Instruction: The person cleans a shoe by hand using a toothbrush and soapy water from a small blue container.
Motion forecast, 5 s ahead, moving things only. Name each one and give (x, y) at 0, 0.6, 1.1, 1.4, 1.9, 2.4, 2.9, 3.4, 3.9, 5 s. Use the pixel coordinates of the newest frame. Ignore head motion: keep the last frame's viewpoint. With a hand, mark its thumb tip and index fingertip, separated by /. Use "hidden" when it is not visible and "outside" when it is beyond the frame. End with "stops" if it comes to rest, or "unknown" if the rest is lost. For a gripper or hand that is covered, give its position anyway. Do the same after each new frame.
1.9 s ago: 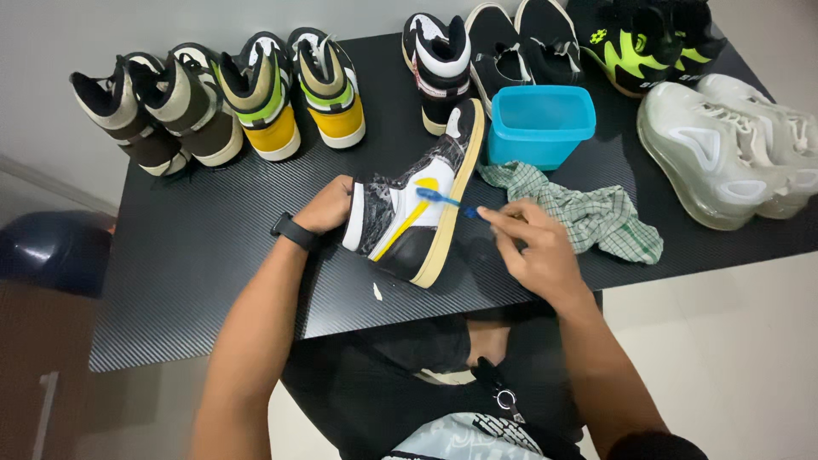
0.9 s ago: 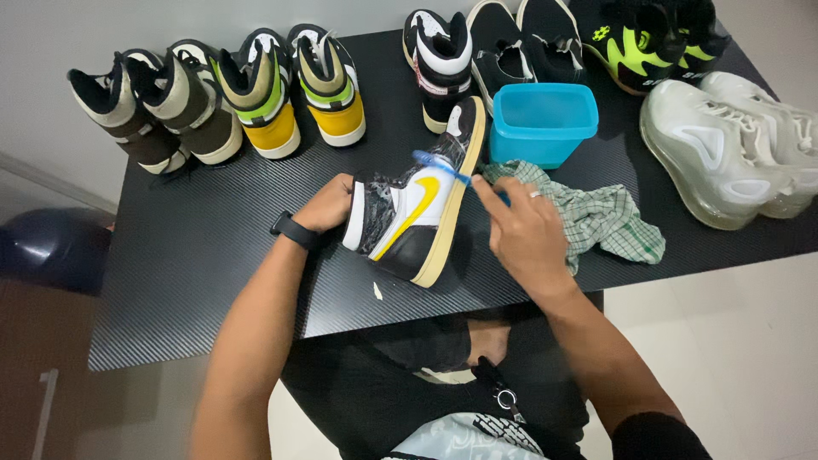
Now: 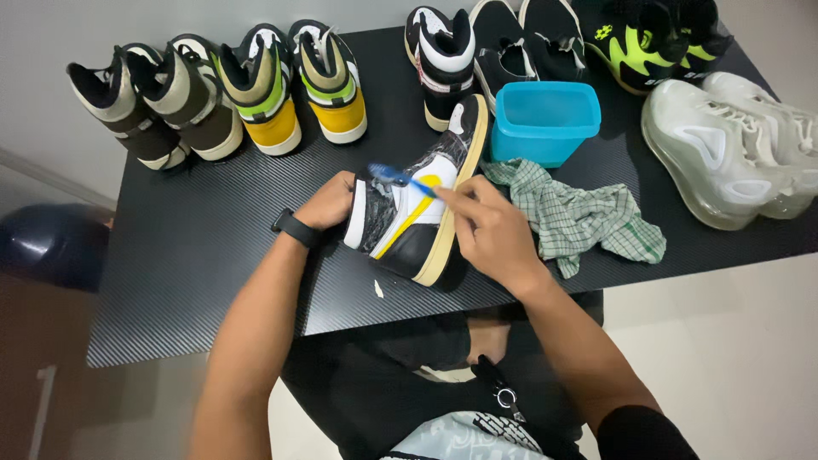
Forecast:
blue toothbrush: (417, 185) (410, 178) (406, 215) (395, 251) (409, 242) (413, 218) (436, 226) (456, 225) (453, 225) (468, 221)
right hand: (460, 214)/(437, 201) (452, 205)/(427, 189) (446, 235)/(420, 221) (435, 265)/(409, 253) (452, 254)/(424, 242) (458, 240)/(432, 227) (477, 251)/(453, 236) (493, 251)/(469, 231) (493, 256)/(466, 237) (500, 253)/(479, 235)

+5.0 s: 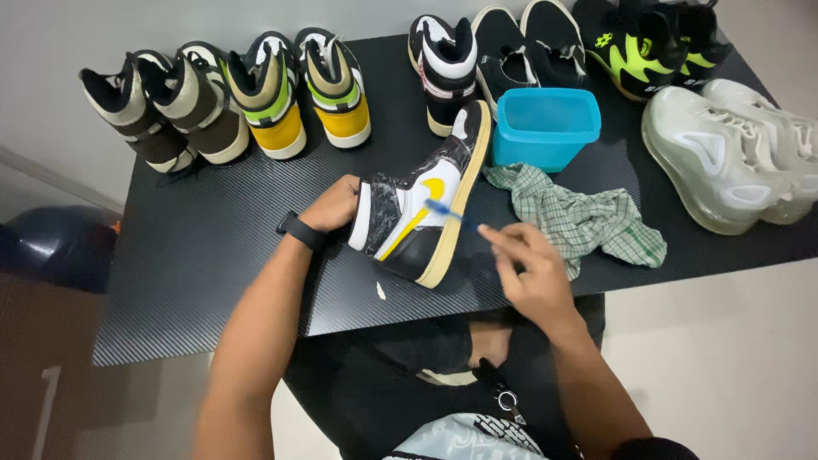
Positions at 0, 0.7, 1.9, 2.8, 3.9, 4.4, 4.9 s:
blue toothbrush: (469, 224) (487, 209) (466, 178) (456, 179) (416, 193) (412, 189) (424, 202)
right hand: (501, 255)/(481, 237) (521, 243)/(499, 222) (509, 210)/(484, 192) (490, 209)/(470, 195) (457, 221)/(430, 207) (454, 218)/(426, 205) (465, 234)/(439, 216)

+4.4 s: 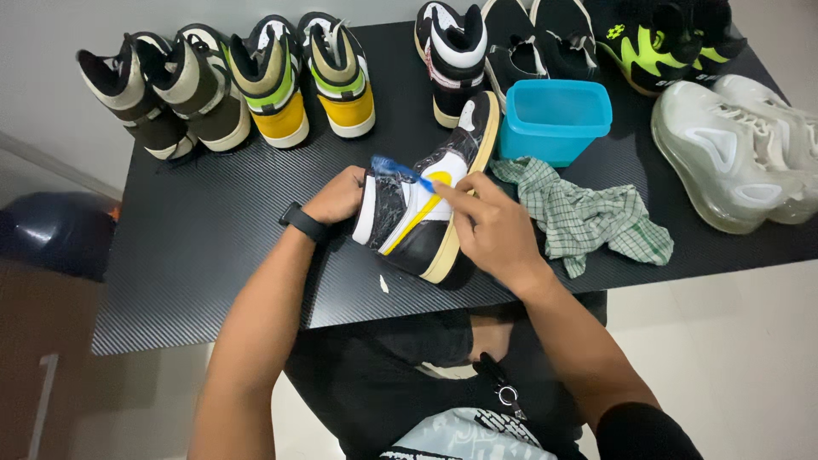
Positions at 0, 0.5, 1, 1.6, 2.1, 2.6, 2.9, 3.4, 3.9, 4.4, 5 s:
blue toothbrush: (419, 181) (431, 195) (426, 230) (473, 227) (471, 242) (588, 123) (588, 120) (587, 113) (584, 134) (474, 255) (479, 235)
left hand: (398, 194)/(389, 205) (399, 196)/(392, 205) (399, 195)/(391, 207) (398, 196)/(394, 204) (397, 198)/(389, 206) (384, 205)/(387, 210) (386, 203)/(393, 210) (388, 202)/(393, 209) (398, 198)/(392, 207) stops
right hand: (461, 212)/(433, 198) (473, 229)/(447, 209) (470, 250)/(443, 239) (514, 252)/(487, 236) (510, 270)/(485, 255) (613, 149)/(600, 134) (596, 121)/(602, 130) (616, 146)/(603, 121) (607, 178)/(596, 153) (503, 278)/(487, 260) (516, 265)/(496, 248)

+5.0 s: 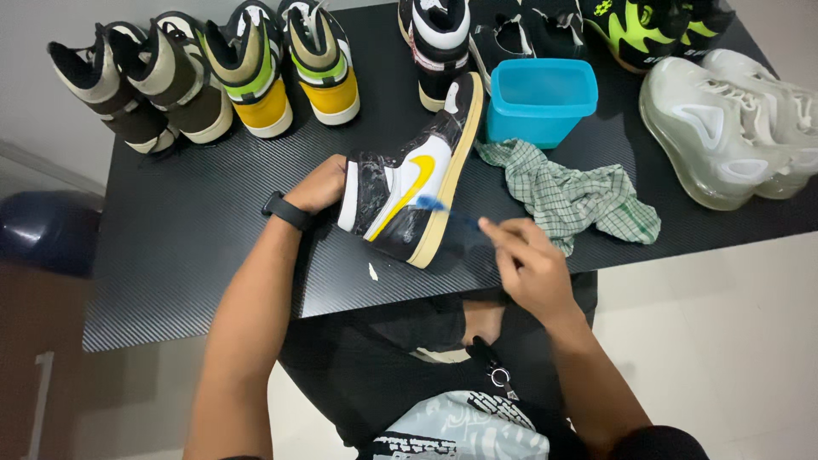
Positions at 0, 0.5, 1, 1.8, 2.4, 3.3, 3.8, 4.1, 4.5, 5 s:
blue toothbrush: (465, 220) (463, 247) (469, 235) (450, 224) (434, 244) (470, 236) (477, 223) (450, 239) (428, 253) (432, 258)
right hand: (503, 249)/(482, 233) (501, 265)/(479, 251) (505, 258)/(481, 246) (493, 247)/(466, 234) (475, 260)/(448, 249) (513, 259)/(487, 244) (516, 244)/(495, 233) (495, 246)/(474, 234) (467, 263)/(441, 254) (468, 269)/(446, 262)

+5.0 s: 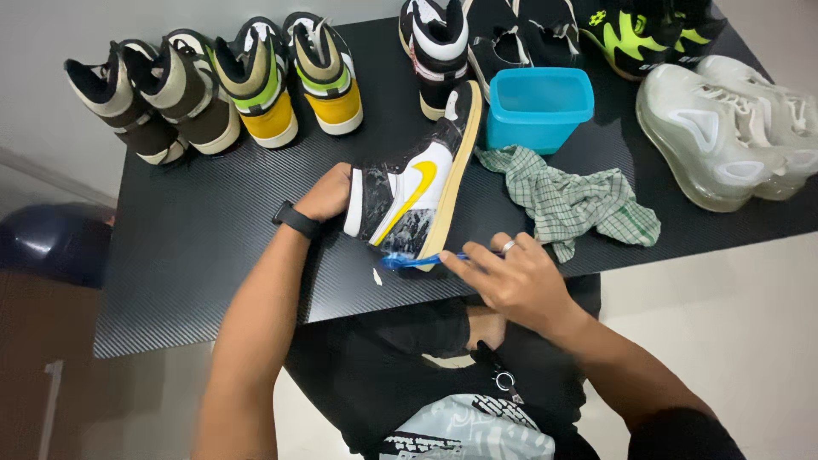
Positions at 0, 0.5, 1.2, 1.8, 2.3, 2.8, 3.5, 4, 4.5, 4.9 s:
blue toothbrush: (433, 261) (441, 245) (429, 221) (438, 213) (444, 177) (471, 146) (481, 127) (468, 135) (477, 128) (487, 142)
right hand: (469, 271)/(447, 264) (478, 258)/(454, 248) (467, 240)/(442, 226) (475, 227)/(449, 218) (484, 198)/(460, 188) (507, 169)/(488, 155) (520, 147)/(500, 141) (507, 146)/(485, 140) (511, 150)/(491, 138) (527, 169)/(505, 156)

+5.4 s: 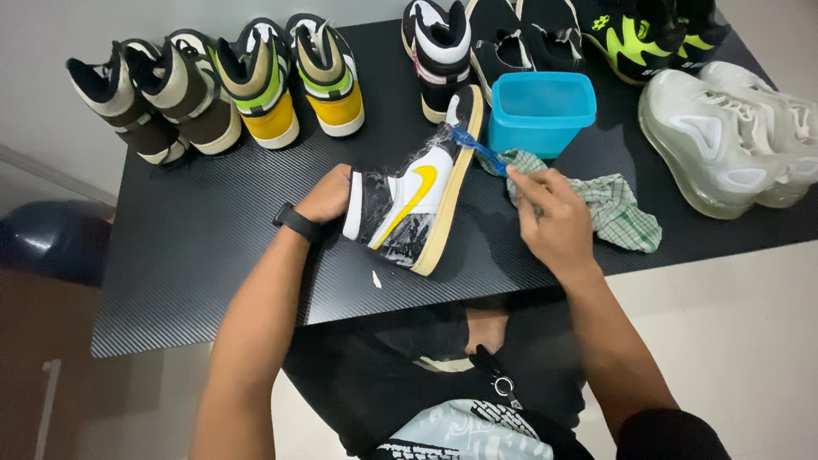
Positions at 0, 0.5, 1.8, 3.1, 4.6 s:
blue toothbrush: (493, 160) (493, 176) (492, 142) (452, 184) (405, 184)
right hand: (527, 197)/(508, 180) (530, 206)/(511, 190) (532, 175)/(509, 157) (493, 217)/(468, 200) (445, 208)/(421, 193)

